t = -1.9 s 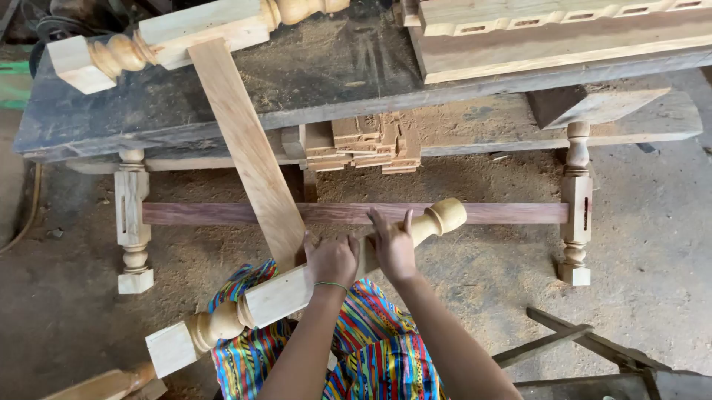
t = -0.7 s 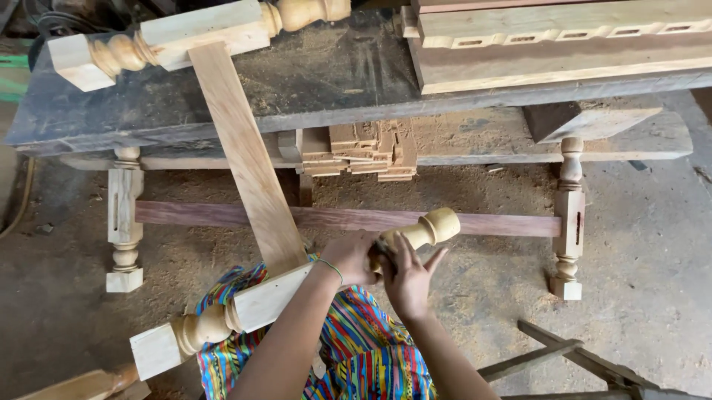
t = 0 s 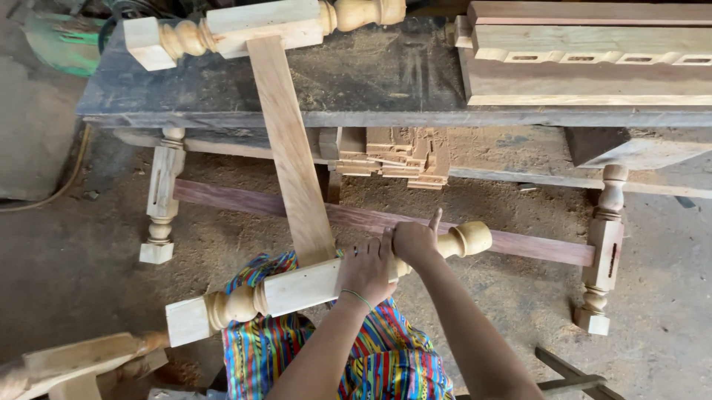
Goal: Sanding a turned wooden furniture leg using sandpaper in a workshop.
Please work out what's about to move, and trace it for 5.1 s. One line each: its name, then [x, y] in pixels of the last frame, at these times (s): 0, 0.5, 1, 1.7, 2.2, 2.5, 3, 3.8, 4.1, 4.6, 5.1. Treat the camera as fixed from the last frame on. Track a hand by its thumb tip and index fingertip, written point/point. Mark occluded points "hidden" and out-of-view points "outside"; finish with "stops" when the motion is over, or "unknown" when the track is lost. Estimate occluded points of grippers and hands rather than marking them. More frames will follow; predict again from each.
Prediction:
dark folded sandpaper: hidden hidden [400, 240] [401, 235] [407, 258] [429, 308] [411, 279] [407, 276] [409, 272] [419, 273] [413, 255]
right hand: [398, 237]/[399, 242] [402, 238]/[398, 238] [404, 240]/[411, 240] [407, 242]/[412, 221] [414, 270]/[419, 252] [437, 313]/[440, 301] [418, 266]/[412, 262] [411, 262]/[413, 257] [407, 256]/[409, 257] [433, 276]/[423, 271] [415, 266]/[426, 248]

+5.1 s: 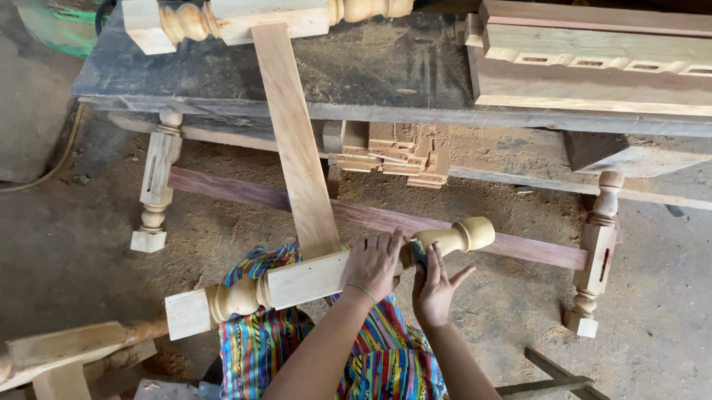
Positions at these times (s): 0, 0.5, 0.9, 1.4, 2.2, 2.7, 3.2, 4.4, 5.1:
pale wooden H-frame with two turned legs: [296, 141] [294, 140] [286, 145] [286, 150] [297, 156] [311, 155] hidden [285, 149] [291, 145]
dark folded sandpaper: [418, 253] [420, 258] [460, 282] [424, 257] [398, 258] [470, 253] [459, 250] [404, 258] [401, 257]
left hand: [392, 277]/[397, 229] [394, 278]/[404, 233] [409, 274]/[400, 238] [398, 279]/[402, 244] [389, 292]/[383, 249] [428, 267]/[433, 260] unknown
right hand: [421, 264]/[432, 246] [423, 271]/[433, 249] [462, 293]/[469, 281] [420, 272]/[418, 255] [397, 255]/[402, 253] [457, 267]/[456, 259] [454, 257]/[456, 247] [405, 253]/[404, 246] [398, 256]/[405, 256]

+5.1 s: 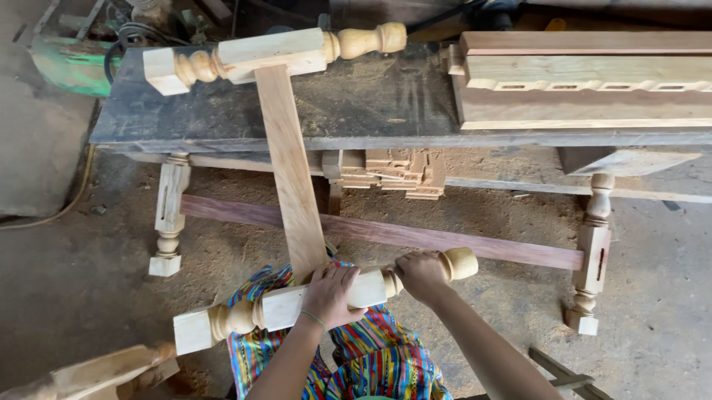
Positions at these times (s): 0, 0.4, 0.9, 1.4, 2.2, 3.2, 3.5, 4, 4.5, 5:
dark folded sandpaper: [397, 270] [401, 268] [405, 265] [410, 263] [406, 267] [417, 261] [429, 260] [448, 257] [438, 258] [446, 253]
right hand: [394, 269]/[400, 269] [391, 255]/[401, 260] [408, 253]/[416, 258] [403, 261]/[408, 253] [407, 265]/[409, 257] [410, 255]/[418, 249] [409, 251]/[416, 257] [445, 259]/[445, 244] [436, 246]/[441, 246] [437, 250]/[443, 253]

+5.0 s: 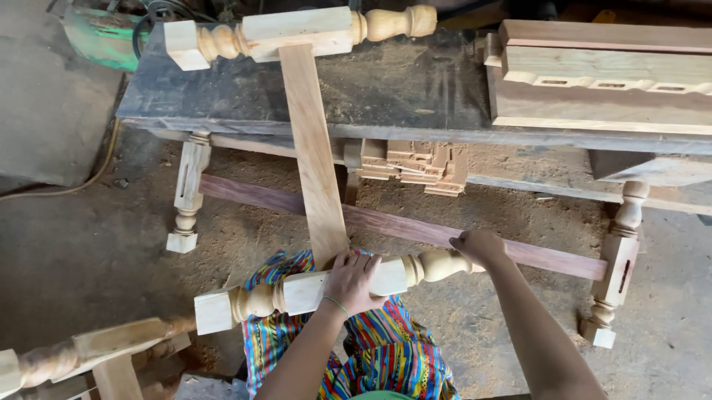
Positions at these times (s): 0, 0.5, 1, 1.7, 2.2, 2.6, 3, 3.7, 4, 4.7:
dark folded sandpaper: [462, 249] [471, 244] [457, 234] [476, 246] [470, 267] [465, 267] [461, 267] [453, 268] hidden hidden
left hand: [380, 295]/[378, 257] [382, 297]/[377, 257] [383, 291]/[374, 254] [369, 302]/[367, 259] [394, 309]/[390, 268] [424, 302]/[412, 276] stops
right hand: [453, 245]/[459, 248] [468, 252]/[473, 250] [453, 236]/[461, 248] [463, 244]/[465, 244] [462, 262]/[463, 268] [438, 263]/[452, 278] [443, 262]/[451, 278] [448, 267]/[458, 273] [443, 258]/[454, 269] [452, 261]/[459, 271]

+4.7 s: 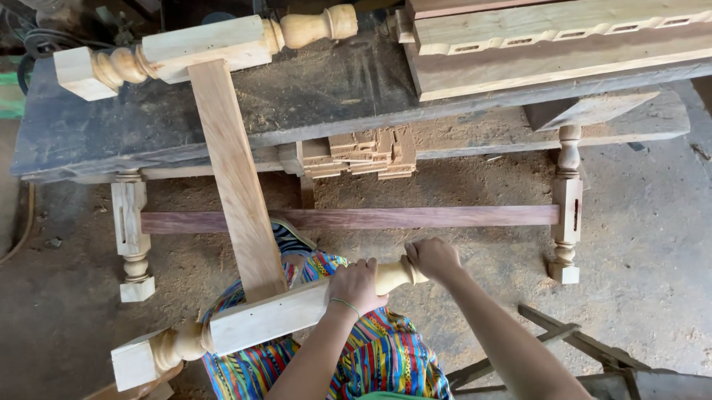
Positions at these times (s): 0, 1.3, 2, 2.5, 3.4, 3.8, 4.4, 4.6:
dark folded sandpaper: hidden hidden [407, 241] [404, 259] [407, 245] hidden hidden hidden
right hand: [404, 248]/[414, 256] [394, 256]/[404, 260] [401, 238]/[408, 238] [398, 255]/[406, 246] [399, 238]/[407, 246] [395, 237]/[404, 248] [393, 245]/[398, 253] [400, 232]/[410, 245]

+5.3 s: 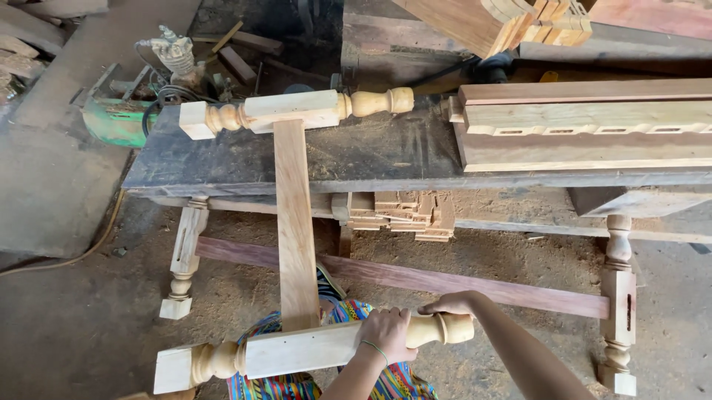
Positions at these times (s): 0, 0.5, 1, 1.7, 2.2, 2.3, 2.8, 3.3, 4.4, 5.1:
pale wooden H-frame with two turned legs: [295, 226] [294, 228] [295, 225] [294, 222] [292, 222] [292, 221] [291, 216] [295, 215] [296, 210] [292, 215]
dark folded sandpaper: hidden [454, 300] hidden hidden hidden hidden [435, 318] [441, 315] stops
right hand: [422, 310]/[430, 318] [443, 300]/[444, 306] [427, 299]/[434, 315] [423, 299]/[430, 311] [424, 294]/[432, 307] [424, 299]/[431, 313] [434, 320]/[437, 318] [440, 316]/[442, 316] [443, 315]/[448, 316] [444, 316]/[448, 314]

